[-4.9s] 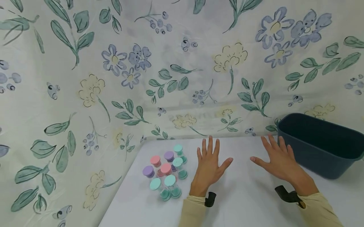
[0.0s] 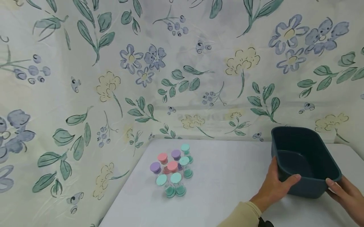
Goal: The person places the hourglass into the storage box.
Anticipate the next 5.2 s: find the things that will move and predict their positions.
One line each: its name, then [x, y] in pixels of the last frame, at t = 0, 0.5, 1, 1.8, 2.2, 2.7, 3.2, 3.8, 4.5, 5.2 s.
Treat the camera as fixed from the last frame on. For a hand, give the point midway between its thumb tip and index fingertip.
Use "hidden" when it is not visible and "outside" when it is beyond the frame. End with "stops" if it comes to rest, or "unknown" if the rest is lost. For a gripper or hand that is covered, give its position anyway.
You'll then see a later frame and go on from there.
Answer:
dark teal storage box: [304, 162] [293, 161] [282, 161] [267, 161] [259, 161] [253, 161] [245, 162] [240, 161] stops
left hand: [277, 161] [266, 161] [255, 161] [240, 163] [232, 163] [226, 163] [219, 164] unknown

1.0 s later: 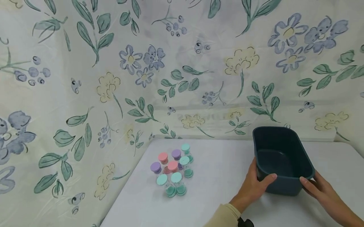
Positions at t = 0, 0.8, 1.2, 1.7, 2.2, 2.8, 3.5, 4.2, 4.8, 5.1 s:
dark teal storage box: [282, 160] [266, 160] [259, 161] [252, 161] [245, 161] [240, 161] [240, 161] [239, 161] [236, 162] [236, 162]
left hand: [255, 161] [240, 162] [232, 162] [225, 163] [218, 163] unknown
right hand: [291, 164] [274, 165] [266, 166] [258, 166] [251, 165] [245, 164] [246, 162] [244, 162] [241, 165] [240, 164]

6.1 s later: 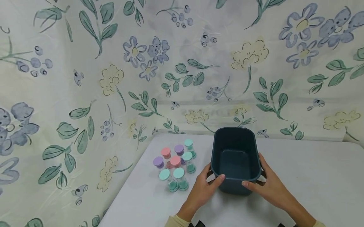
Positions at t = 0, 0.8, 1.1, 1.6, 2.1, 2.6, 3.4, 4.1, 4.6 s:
mint green hourglass: [169, 180] [169, 180] [169, 180] [169, 180] [169, 180] [169, 181] [169, 181] [167, 181] [162, 172]
left hand: [209, 165] [209, 168] [207, 168] [179, 166] [152, 166] [154, 172] [158, 173] [155, 171] [150, 163]

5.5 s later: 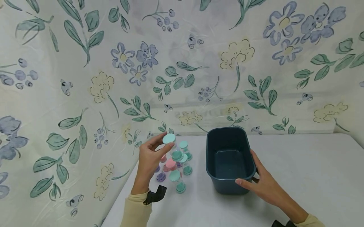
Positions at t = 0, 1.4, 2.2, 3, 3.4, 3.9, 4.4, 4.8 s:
mint green hourglass: [173, 148] [218, 129] [223, 140] [221, 146] [221, 147] stops
left hand: [161, 139] [208, 122] [214, 130] [212, 138] [213, 140] [213, 143] [211, 145] [212, 140]

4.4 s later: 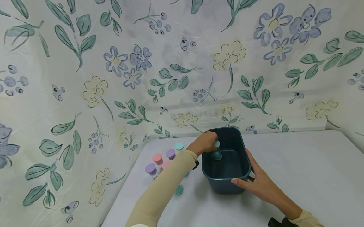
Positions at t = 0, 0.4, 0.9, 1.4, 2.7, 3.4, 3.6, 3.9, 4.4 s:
left hand: [207, 146] [207, 141] [197, 134] [179, 133] [149, 149] [150, 157] [150, 157] [150, 156] [150, 154]

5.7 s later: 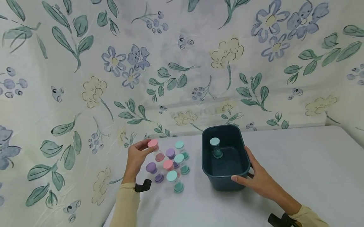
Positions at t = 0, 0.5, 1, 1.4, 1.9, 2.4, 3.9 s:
pink hourglass: [156, 150] [150, 142] [162, 134] [174, 132] [186, 132] [197, 136] [213, 155]
left hand: [145, 142] [139, 135] [151, 127] [162, 125] [175, 125] [186, 128] [204, 147]

